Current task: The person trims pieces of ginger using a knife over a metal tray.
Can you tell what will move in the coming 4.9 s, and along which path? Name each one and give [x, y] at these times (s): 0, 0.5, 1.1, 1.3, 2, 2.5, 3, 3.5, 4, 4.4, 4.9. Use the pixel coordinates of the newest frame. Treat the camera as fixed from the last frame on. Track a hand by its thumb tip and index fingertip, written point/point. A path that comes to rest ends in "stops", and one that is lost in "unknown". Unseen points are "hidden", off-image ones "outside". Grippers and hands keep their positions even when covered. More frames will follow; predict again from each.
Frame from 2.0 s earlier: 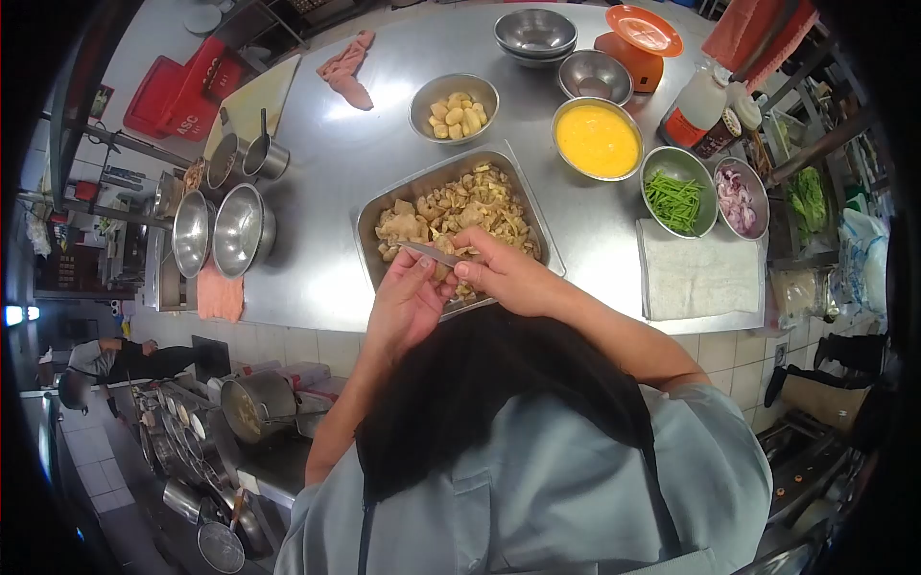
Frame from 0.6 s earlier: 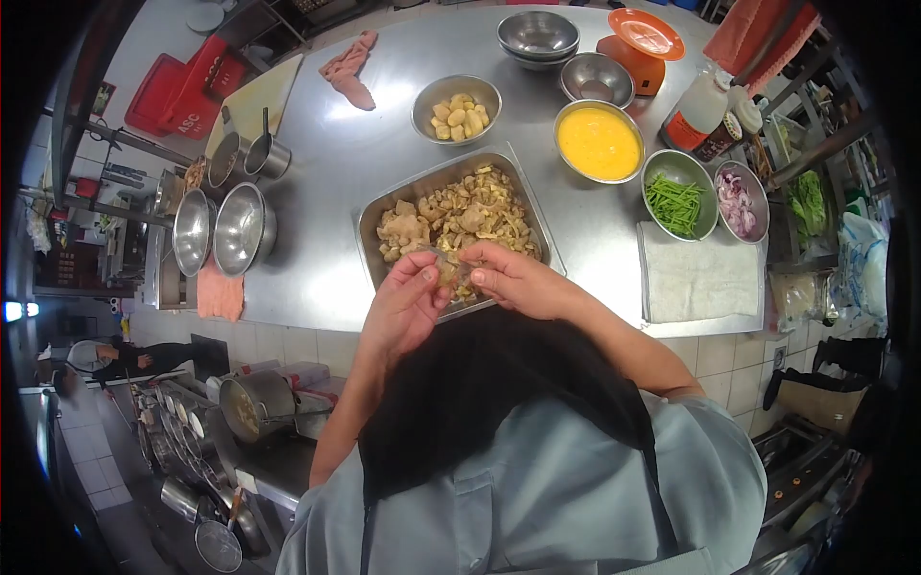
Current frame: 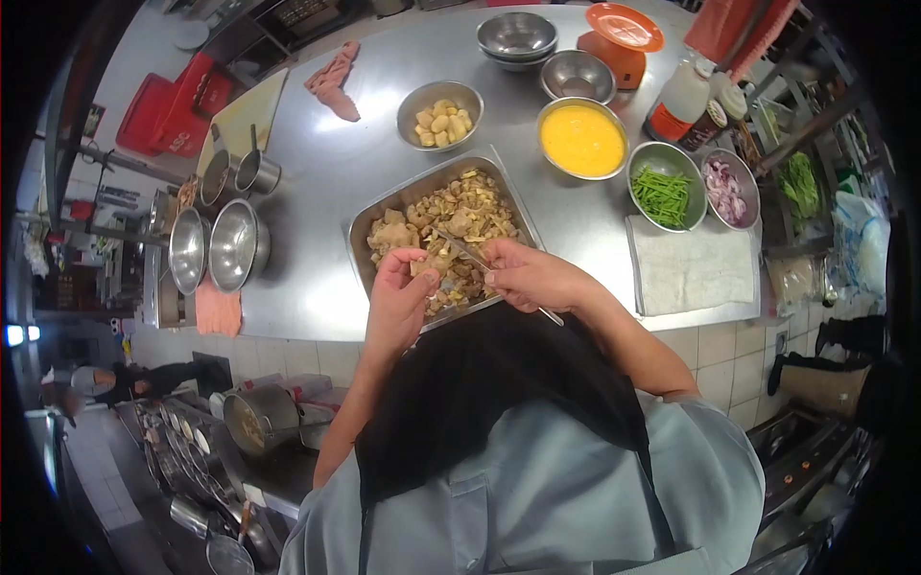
small steel paring knife: [481, 264] [543, 264] [594, 360] [612, 371] [606, 324] [605, 327] [613, 321] [618, 326] [570, 369] [583, 356] [584, 360]
small ginger piece: [427, 267] [440, 275] [444, 301] [432, 298] [429, 300] [425, 302] [420, 308] [415, 305] stops
left hand: [433, 273]/[423, 253] [445, 282]/[441, 263] [448, 307]/[448, 289] [439, 304]/[439, 290] [435, 309]/[433, 293] [428, 309]/[428, 292] [424, 315]/[425, 297] [419, 315]/[420, 296] [417, 305]/[416, 288] stops
right hand: [489, 271]/[475, 266] [549, 275]/[554, 277] [590, 373]/[591, 375] [606, 381]/[605, 384] [601, 341]/[600, 346] [596, 348]/[596, 351] [603, 356]/[617, 326] [606, 361]/[620, 337] [568, 385]/[566, 385] [578, 371]/[576, 374] [571, 377]/[572, 377]

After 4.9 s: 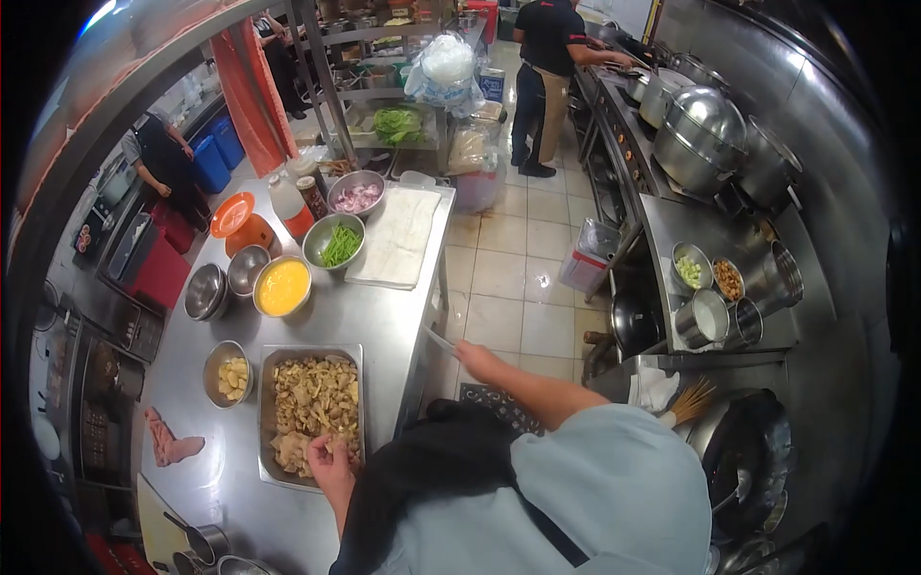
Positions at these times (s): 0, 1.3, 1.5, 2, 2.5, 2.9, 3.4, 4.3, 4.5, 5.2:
small steel paring knife: [443, 342] [295, 411] [295, 417] [293, 416] [297, 411] [300, 401] [306, 421] [301, 408] [307, 406] [306, 427]
small ginger piece: [335, 447] [295, 428] [300, 432] [299, 426] [297, 419] [302, 419] [303, 421] stops
left hand: [340, 445]/[328, 438] [278, 432]/[282, 426] [288, 432]/[289, 428] [284, 427]/[281, 424] [286, 422]/[283, 422] [291, 428]/[288, 422] [293, 431]/[292, 421] [296, 431]/[294, 421] [293, 435]/[287, 422] [296, 434]/[296, 429]
right hand: [455, 355]/[458, 356] [312, 407]/[288, 399] [310, 406]/[291, 397] [306, 406]/[296, 404] [312, 403]/[302, 409] [310, 394]/[306, 405] [319, 409]/[297, 402] [317, 403]/[306, 410] [321, 398]/[307, 401] [318, 414]/[300, 410]

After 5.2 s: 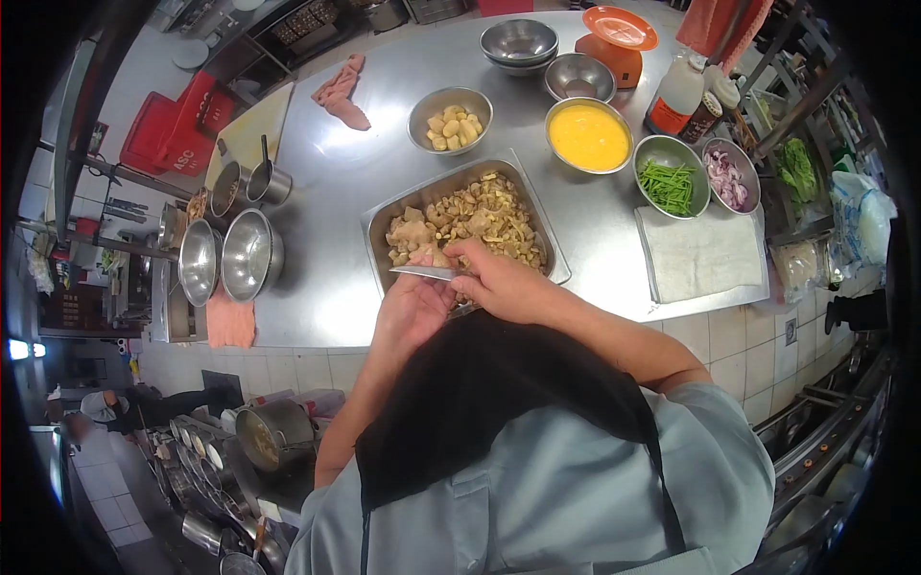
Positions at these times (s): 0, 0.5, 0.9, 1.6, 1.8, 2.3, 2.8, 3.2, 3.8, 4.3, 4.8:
small steel paring knife: [436, 273] [442, 273] [454, 248] [457, 264] [448, 275] [466, 255] [452, 277] [450, 276] [455, 274] [469, 252] [452, 267]
small ginger piece: [439, 262] [439, 265] [443, 263] [441, 276] [447, 272] [449, 279] [453, 261] [455, 262] [453, 268] [451, 266] [447, 257]
left hand: [424, 256]/[431, 251] [426, 262]/[435, 258] [429, 258]/[436, 246] [428, 263]/[443, 253] [430, 263]/[446, 256] [438, 270]/[447, 264] [438, 261]/[452, 241] [436, 261]/[453, 246] [438, 269]/[455, 249] [439, 268]/[447, 240] [434, 263]/[442, 239]
right hand: [458, 283]/[454, 253] [463, 283]/[452, 263] [470, 262]/[456, 256] [474, 276]/[457, 245] [470, 285]/[458, 259] [483, 271]/[466, 250] [476, 286]/[467, 254] [474, 284]/[467, 253] [478, 285]/[459, 253] [486, 269]/[467, 233] [471, 280]/[460, 250]

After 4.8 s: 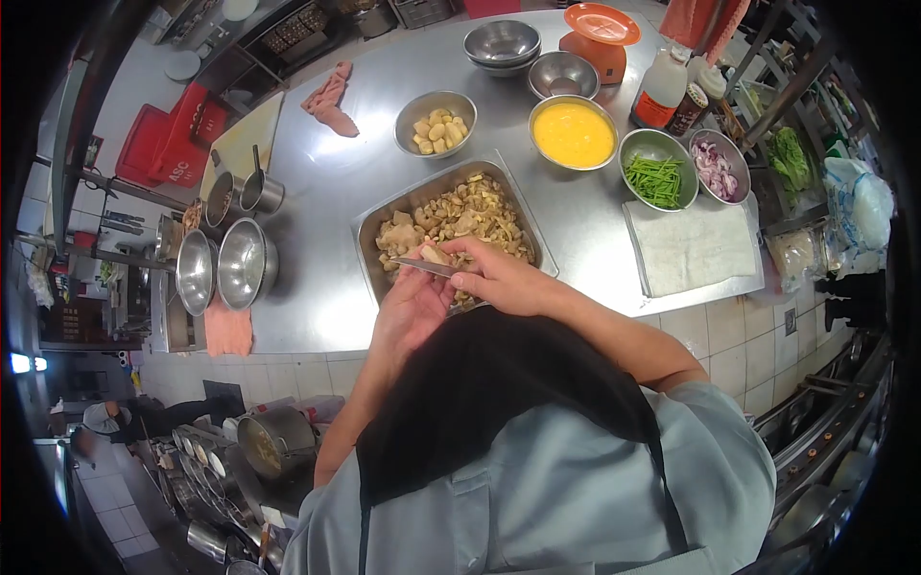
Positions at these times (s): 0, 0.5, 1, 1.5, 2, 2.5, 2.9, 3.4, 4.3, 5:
small steel paring knife: [437, 267] [444, 258] [438, 274] [451, 262] [454, 258] [455, 245] [444, 255] [423, 282] [427, 263] [441, 254]
small ginger piece: [433, 259] [436, 268] [439, 263] [442, 279] [441, 272] [432, 268] [425, 269] stops
left hand: [420, 264]/[428, 241] [422, 266]/[431, 243] [426, 266]/[438, 250] [430, 278]/[439, 257] [429, 276]/[439, 252] [420, 271]/[430, 245] [408, 263]/[422, 245] stops
right hand: [455, 280]/[445, 251] [463, 275]/[450, 257] [461, 286]/[446, 246] [469, 277]/[452, 257] [473, 273]/[446, 236] [476, 266]/[450, 235] [460, 270]/[443, 251] [444, 291]/[432, 259] [445, 276]/[427, 260] [458, 270]/[448, 245]

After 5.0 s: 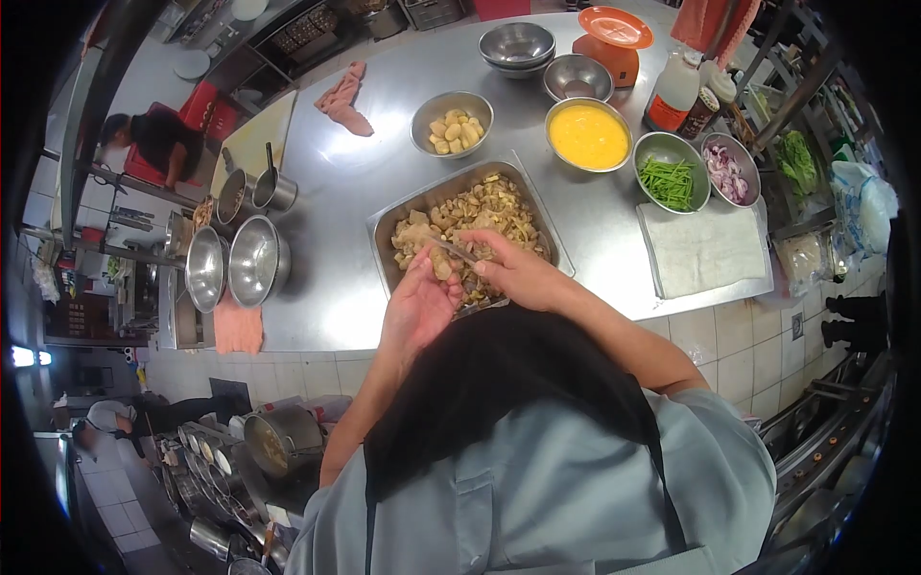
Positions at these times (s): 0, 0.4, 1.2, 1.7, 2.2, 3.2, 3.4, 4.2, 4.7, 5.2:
small steel paring knife: [460, 253] [441, 273] [447, 272] [446, 273] [460, 261] [447, 273] [431, 284] [439, 253] [482, 265] [510, 261]
small ginger piece: [442, 264] [444, 269] [441, 260] [443, 276] [448, 272] [441, 266] [437, 266] [420, 273] [416, 189] hidden
left hand: [425, 261]/[438, 244] [428, 266]/[440, 252] [426, 266]/[435, 243] [429, 274]/[439, 252] [438, 272]/[446, 249] [427, 272]/[439, 246] [417, 273]/[433, 246] [404, 269]/[421, 250] [404, 180]/[415, 169] [423, 230]/[427, 218]
right hand: [478, 269]/[467, 244] [462, 283]/[447, 252] [469, 282]/[455, 249] [466, 282]/[448, 260] [478, 272]/[468, 247] [467, 287]/[459, 253] [449, 299]/[447, 252] [451, 277]/[443, 248] [504, 293]/[491, 257] [516, 281]/[524, 256]

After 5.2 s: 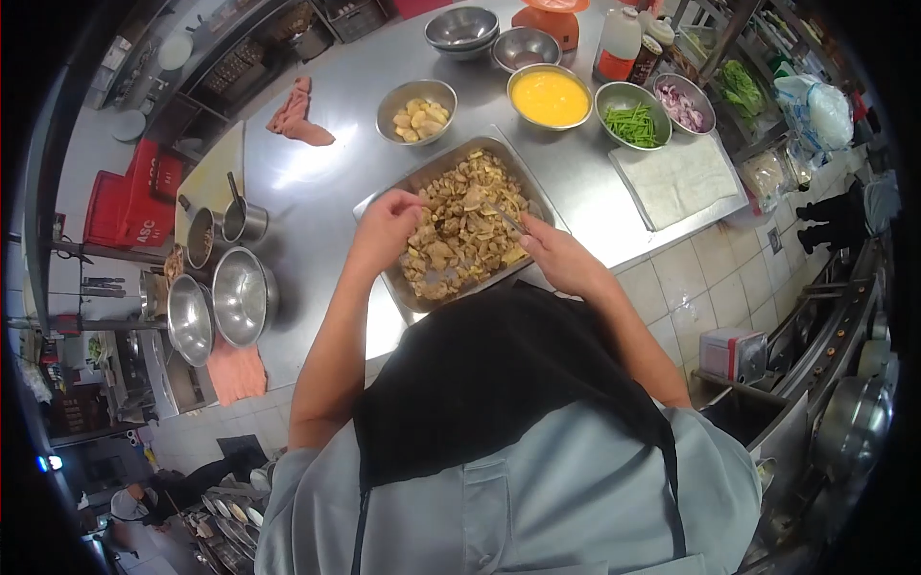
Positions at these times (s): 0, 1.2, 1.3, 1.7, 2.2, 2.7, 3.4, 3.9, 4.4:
small steel paring knife: [512, 223] [499, 265] [476, 264] [413, 273] [429, 271] [424, 272] [402, 280] [414, 265] [422, 274]
knobby ginger piece: hidden [399, 256] [402, 264] [409, 282] [417, 292] [405, 265] [403, 274] [405, 268] [407, 275]
left hand: [418, 214]/[418, 202] [382, 254]/[398, 244] [384, 262]/[401, 249] [398, 276]/[409, 261] [402, 291]/[415, 281] [398, 267]/[404, 252] [394, 282]/[395, 262] [401, 276]/[401, 258] [392, 278]/[398, 258]
right hand: [524, 239]/[523, 217] [502, 294]/[503, 268] [485, 293]/[483, 265] [430, 292]/[425, 259] [445, 290]/[433, 262] [438, 283]/[433, 255] [417, 301]/[412, 270] [434, 284]/[422, 267] [437, 285]/[426, 268]

